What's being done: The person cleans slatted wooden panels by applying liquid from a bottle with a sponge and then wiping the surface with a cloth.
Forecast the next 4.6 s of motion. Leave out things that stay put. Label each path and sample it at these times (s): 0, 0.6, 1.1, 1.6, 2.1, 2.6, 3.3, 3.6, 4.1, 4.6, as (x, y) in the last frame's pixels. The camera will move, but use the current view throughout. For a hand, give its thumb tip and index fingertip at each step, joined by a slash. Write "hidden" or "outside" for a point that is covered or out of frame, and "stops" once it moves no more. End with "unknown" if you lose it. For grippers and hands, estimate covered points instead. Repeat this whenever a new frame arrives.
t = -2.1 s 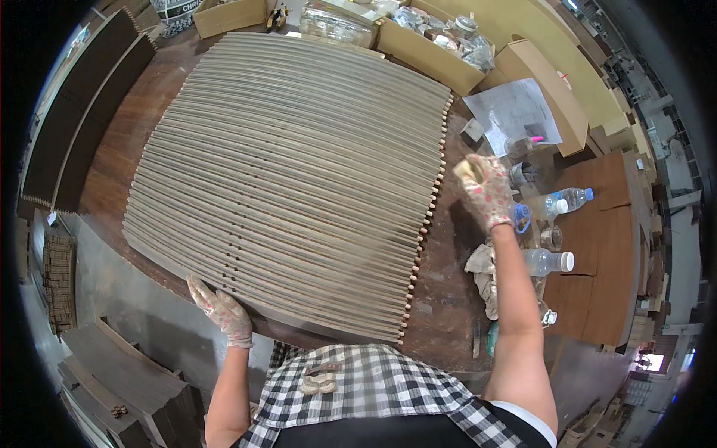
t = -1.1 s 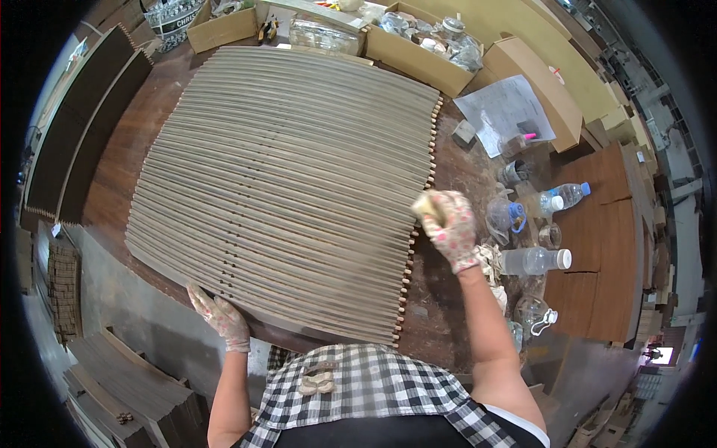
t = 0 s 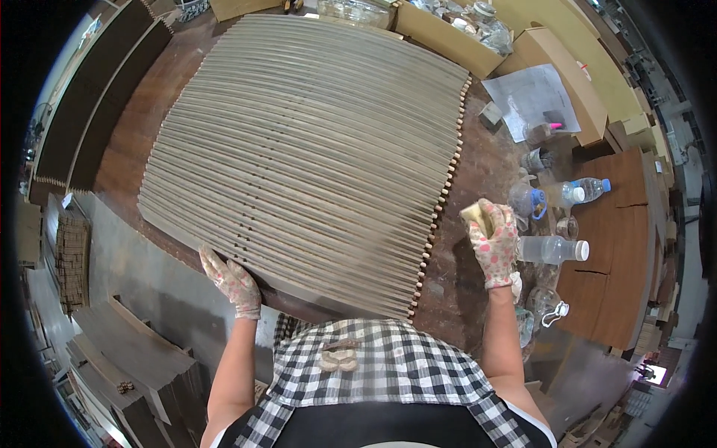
yellow sponge: (475, 216) (473, 224) (441, 224) (372, 196) (442, 217) (381, 166) (341, 134) (426, 167) (281, 201) (259, 226)
left hand: (230, 261)/(204, 246) (235, 258)/(205, 245) (238, 257)/(210, 243) (243, 256)/(214, 242) (237, 259)/(209, 244) (219, 270)/(218, 251) (232, 274)/(233, 266) stops
right hand: (472, 224)/(481, 204) (470, 229)/(476, 209) (441, 233)/(447, 211) (376, 207)/(377, 183) (444, 226)/(452, 204) (382, 179)/(389, 156) (343, 148)/(347, 123) (423, 174)/(434, 157) (284, 217)/(289, 196) (260, 242)/(261, 218)

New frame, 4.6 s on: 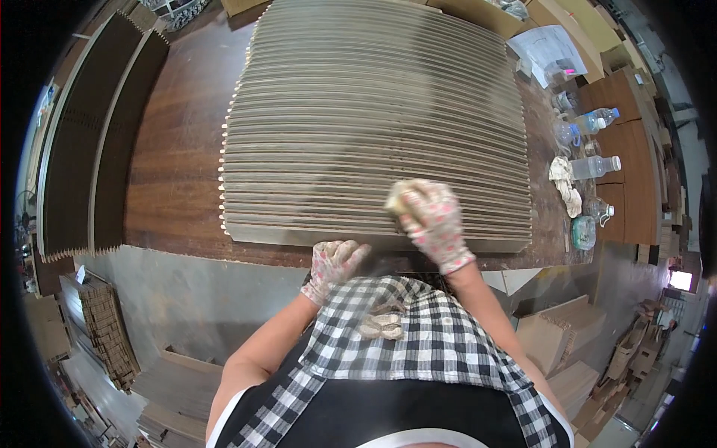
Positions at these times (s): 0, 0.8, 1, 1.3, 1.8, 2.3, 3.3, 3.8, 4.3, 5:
yellow sponge: (399, 199) (491, 207) (508, 215) (537, 212) (509, 226) (466, 169) (499, 163) (529, 178) (428, 145) (456, 134)
left hand: (358, 260)/(369, 248) (380, 257)/(391, 245) (379, 259)/(392, 248) (380, 258)/(391, 246) (378, 258)/(388, 245) (386, 256)/(395, 246) stops
right hand: (401, 215)/(403, 190) (490, 221)/(500, 203) (507, 227)/(515, 211) (534, 219)/(544, 205) (513, 240)/(518, 221) (467, 181)/(469, 162) (501, 170)/(500, 151) (530, 183)/(530, 168) (427, 153)/(431, 130) (450, 139)/(462, 118)

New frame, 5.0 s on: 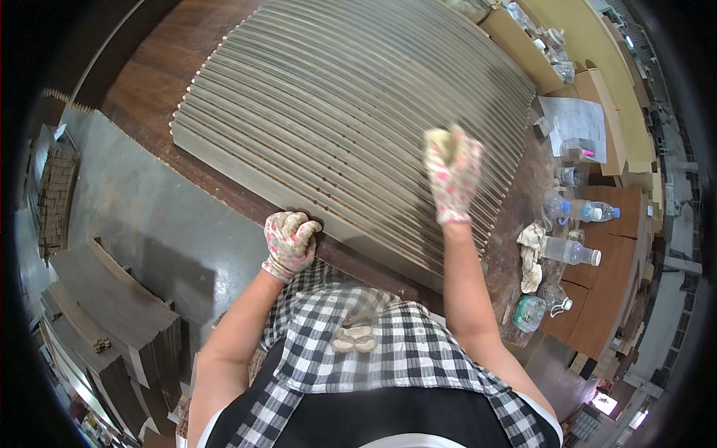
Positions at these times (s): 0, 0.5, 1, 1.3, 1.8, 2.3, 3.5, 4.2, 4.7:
yellow sponge: (439, 142) (490, 175) (463, 172) (405, 164) (465, 208) (428, 178) (407, 193) (482, 253) (476, 196)
right hand: (431, 144)/(453, 129) (483, 172)/(498, 165) (456, 173)/(469, 161) (402, 174)/(417, 150) (462, 214)/(475, 196) (427, 184)/(429, 162) (406, 201)/(420, 182) (473, 259)/(490, 245) (465, 196)/(487, 182)

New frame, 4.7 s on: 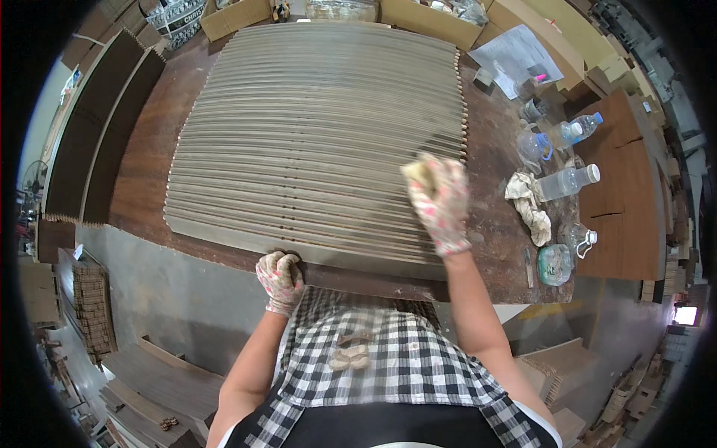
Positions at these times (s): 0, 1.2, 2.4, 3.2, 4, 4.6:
yellow sponge: (418, 175) (478, 189) (562, 266) stops
stained white cloth: (528, 206) (528, 206) (528, 199) (512, 223) (506, 242) (500, 229)
left hand: (293, 265)/(294, 257) (288, 271)/(289, 261) (285, 269)/(286, 260) (276, 253)/(272, 233) (279, 254)/(278, 190) (277, 252)/(278, 187)
right hand: (412, 180)/(425, 157) (472, 197)/(483, 178) (528, 215)/(545, 205) (537, 209)/(543, 193) (499, 239)/(503, 228) (487, 242)/(492, 240)

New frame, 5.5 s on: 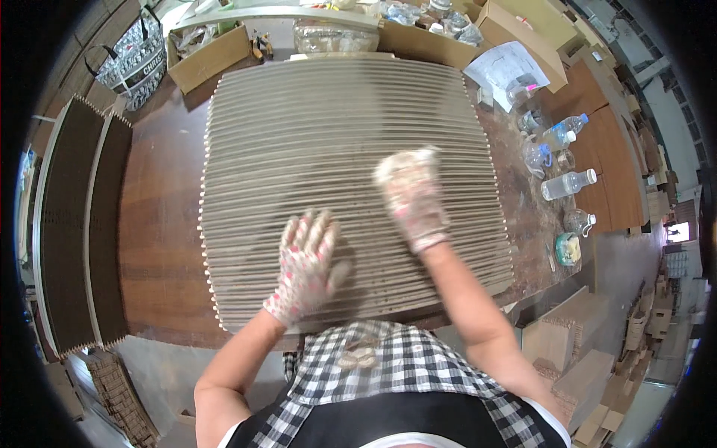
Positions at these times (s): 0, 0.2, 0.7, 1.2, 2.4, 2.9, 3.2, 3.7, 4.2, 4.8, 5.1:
stained white cloth: (406, 174) (393, 183) (379, 128) (438, 87) (455, 75) (366, 60) (308, 72) (308, 59) (288, 51) (243, 49) (296, 68)
left hand: (342, 268)/(336, 224) (318, 200)/(306, 162) (320, 142)/(313, 108) (318, 113)/(318, 88) (318, 79)/(309, 61) (314, 79)/(305, 60) (280, 72)/(275, 52) (296, 75)/(306, 54) (285, 60)/(290, 51) (249, 57)/(249, 51) (294, 86)/(289, 77)
right hand: (393, 182)/(393, 162) (377, 195)/(378, 175) (357, 150)/(359, 135) (428, 90)/(432, 81) (467, 72)/(470, 70) (339, 73)/(344, 69) (323, 48)/(323, 43) (373, 70)/(376, 60) stops

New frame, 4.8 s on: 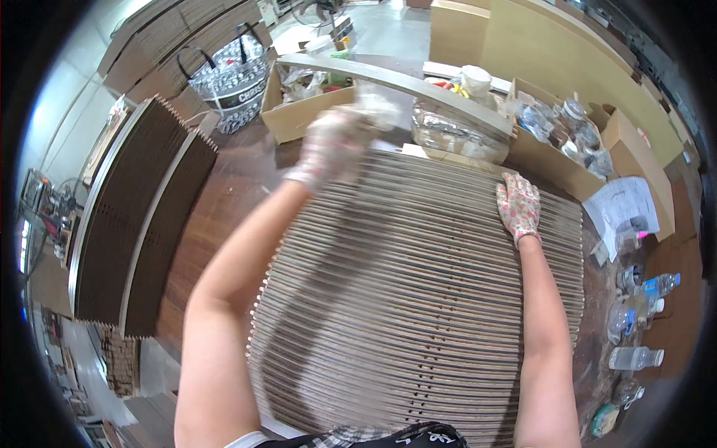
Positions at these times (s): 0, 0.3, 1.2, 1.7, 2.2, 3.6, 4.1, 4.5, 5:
stained white cloth: (358, 123) (417, 169) (262, 175) (240, 208) (422, 257) (336, 296) (353, 324) (256, 304) (199, 314)
left hand: (365, 136)/(365, 128) (410, 192)/(407, 177) (283, 163)/(278, 149) (267, 206)/(259, 189) (446, 283)/(452, 262) (328, 320)/(335, 303) (347, 346)/(363, 337) (299, 341)/(299, 321) (224, 323)/(221, 310)
right hand: (499, 188)/(507, 176) (502, 188)/(509, 175) (494, 184)/(502, 172) (497, 185)/(503, 172) (480, 273)/(486, 242) (452, 352)/(461, 322) (429, 391)/(432, 363) (425, 389)/(432, 363) (414, 401)/(427, 373)

